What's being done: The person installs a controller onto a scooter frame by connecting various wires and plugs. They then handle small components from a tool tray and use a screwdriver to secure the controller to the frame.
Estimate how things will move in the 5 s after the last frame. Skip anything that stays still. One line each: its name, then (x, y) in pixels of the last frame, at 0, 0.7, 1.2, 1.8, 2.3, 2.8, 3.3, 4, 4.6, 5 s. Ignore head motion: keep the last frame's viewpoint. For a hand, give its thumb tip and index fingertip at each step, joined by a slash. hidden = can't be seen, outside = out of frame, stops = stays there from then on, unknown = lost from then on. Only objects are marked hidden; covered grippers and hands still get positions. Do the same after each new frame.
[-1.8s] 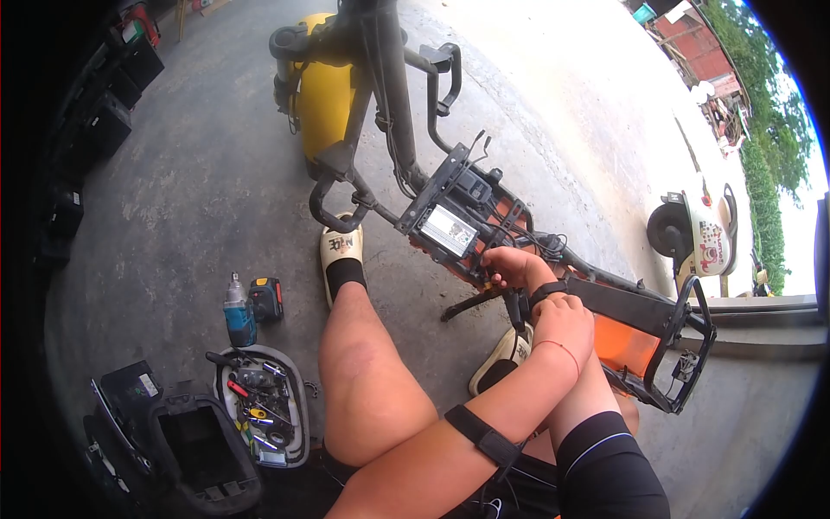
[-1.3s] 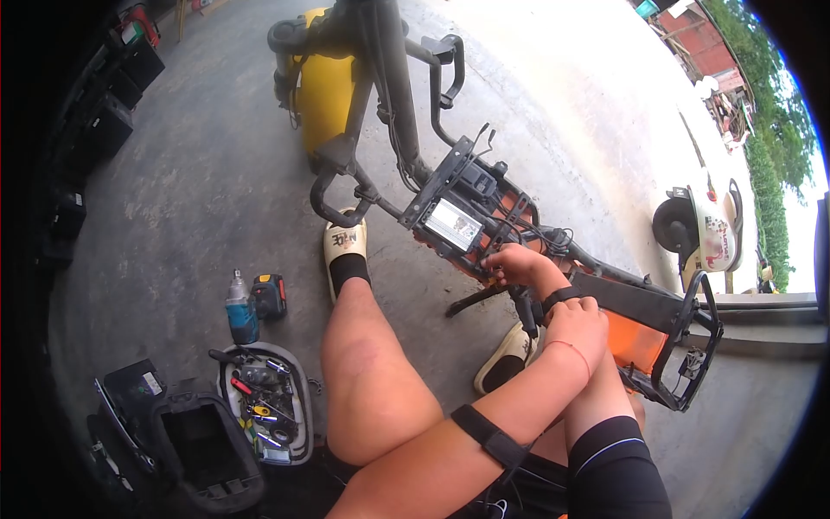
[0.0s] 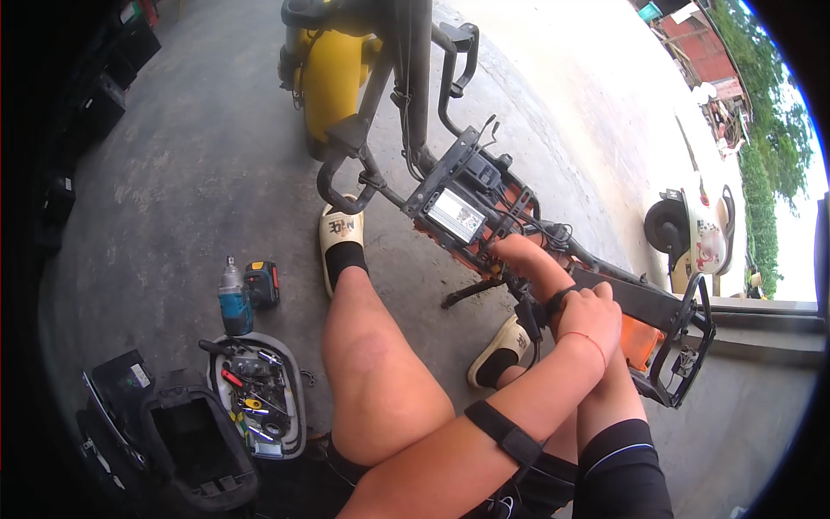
left hand: (598, 319)/(594, 309) (593, 335)/(589, 324) (593, 336)/(591, 325) (590, 344)/(590, 331) (589, 343)/(586, 335) (590, 344)/(587, 333) (591, 342)/(588, 332) (595, 339)/(591, 329) (574, 330)/(580, 312) (561, 351)/(565, 322)
right hand: (491, 251)/(497, 258) (491, 264)/(503, 264) (482, 283)/(502, 259) (462, 293)/(501, 267) (498, 283)/(515, 261) (501, 283)/(522, 260) (498, 289)/(517, 264) (480, 306)/(492, 292) (534, 367)/(531, 368) (489, 404)/(489, 393)

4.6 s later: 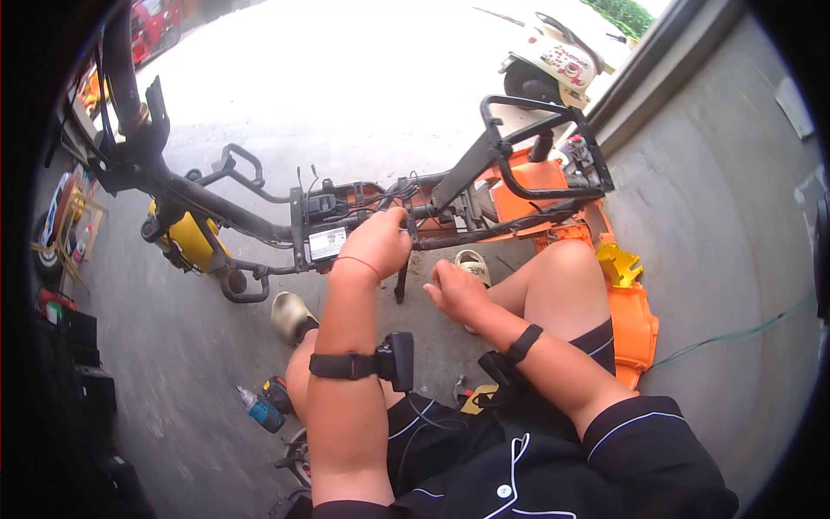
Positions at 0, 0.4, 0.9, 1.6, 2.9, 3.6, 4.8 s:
left hand: (400, 235)/(404, 220) (387, 255)/(383, 237) (422, 253)/(417, 236) (443, 242)/(442, 223) (459, 252)/(455, 243) (457, 255)/(453, 245) (422, 240)/(409, 191)
right hand: (427, 278)/(437, 281) (475, 333)/(473, 325) (485, 342)/(492, 336) (495, 301)/(498, 298) (488, 323)/(487, 315) (490, 326)/(491, 321) (422, 307)/(414, 296)

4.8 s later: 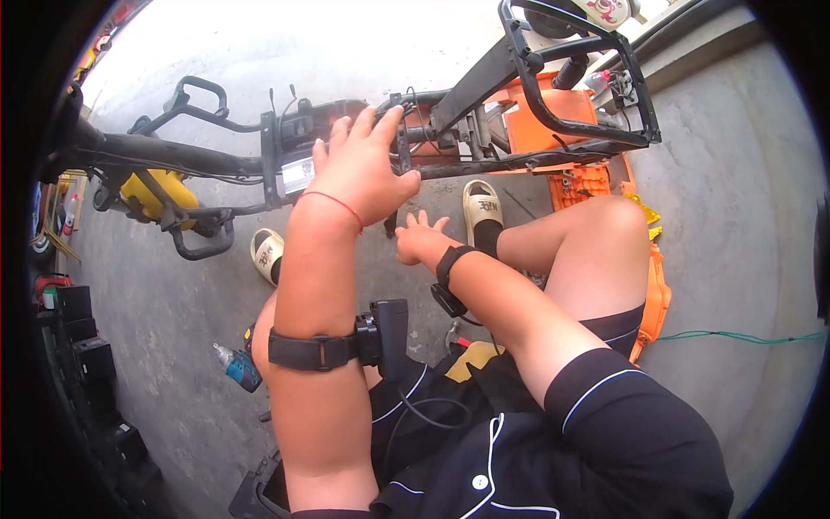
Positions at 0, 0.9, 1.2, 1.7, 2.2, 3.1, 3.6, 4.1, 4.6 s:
black cable with plug: hidden hidden hidden hidden hidden (363, 117) (377, 136) (397, 161) (402, 165)
left hand: (407, 177)/(391, 109) (405, 165)/(390, 116) (414, 179)/(401, 139) (252, 138)/(232, 117) (242, 145)/(243, 117) (401, 132)/(391, 111) (341, 122)/(327, 112) (287, 129)/(272, 120) (368, 173)/(356, 163)
right hand: (413, 250)/(404, 235) (458, 230)/(460, 231) (442, 251)/(447, 248) (337, 130)/(351, 136) unknown

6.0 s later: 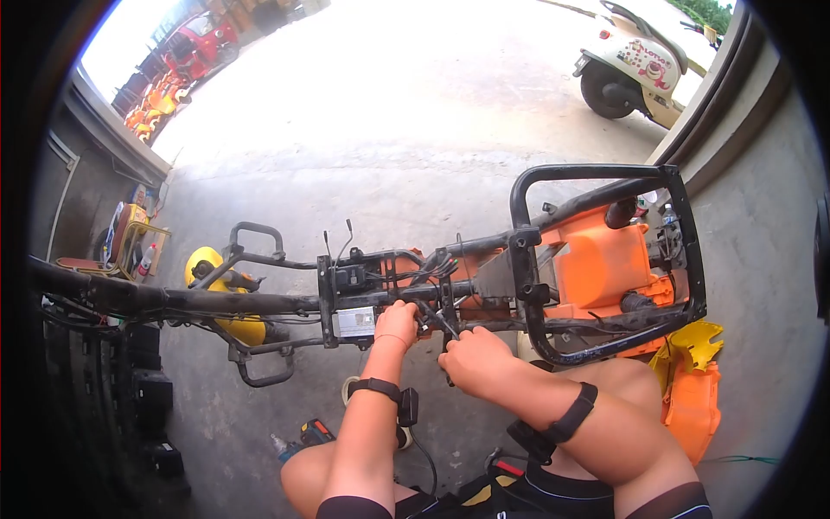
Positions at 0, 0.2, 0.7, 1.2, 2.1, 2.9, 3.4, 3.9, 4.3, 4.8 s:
black cable with plug: (447, 332) (448, 331) (448, 332) (437, 334) (426, 347) (422, 329) (425, 322) (424, 318) stops
right hand: (459, 368)/(458, 367) (457, 368)/(456, 366) (455, 370)/(454, 366) (439, 374)/(446, 363) (423, 358)/(430, 353) (420, 338)/(439, 338) (421, 332)/(438, 330) (424, 327)/(439, 324) stops

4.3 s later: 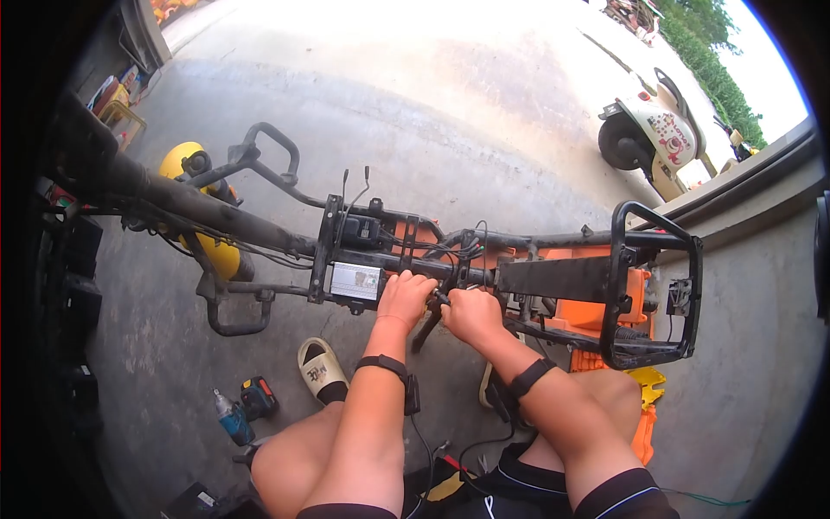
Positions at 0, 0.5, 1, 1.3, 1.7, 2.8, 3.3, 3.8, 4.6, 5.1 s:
black cable with plug: (441, 297) (441, 293) (442, 292) (441, 297) (435, 303) (422, 298) (422, 296) (421, 298) (428, 314) (430, 315)
left hand: (426, 294)/(434, 286) (425, 304)/(432, 289) (429, 294)/(428, 292) (429, 299)/(431, 289) (457, 265)/(458, 240) (510, 367)/(508, 360) (518, 367)/(516, 356) (499, 364)/(499, 351) (529, 360)/(529, 346) (523, 351)/(520, 343)
right hand: (445, 308)/(457, 307) (445, 304)/(458, 302) (453, 302)/(457, 299) (446, 309)/(456, 305) (435, 319)/(447, 316) (424, 308)/(437, 310) (422, 310)/(438, 308) (427, 304)/(441, 303) (426, 324)/(431, 303) (429, 327)/(430, 305)

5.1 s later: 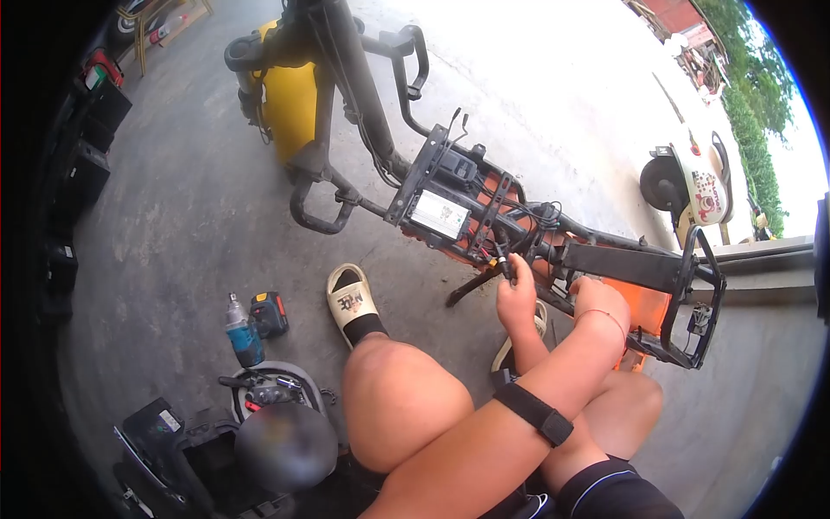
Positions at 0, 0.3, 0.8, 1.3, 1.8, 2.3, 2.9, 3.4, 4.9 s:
right hand: (503, 280)/(508, 259) (497, 264)/(506, 262) (503, 270)/(510, 264) (501, 268)/(510, 267) (502, 267)/(506, 271) (504, 272)/(506, 273) (519, 277)/(532, 263) (509, 269)/(515, 269) (505, 263)/(515, 270)

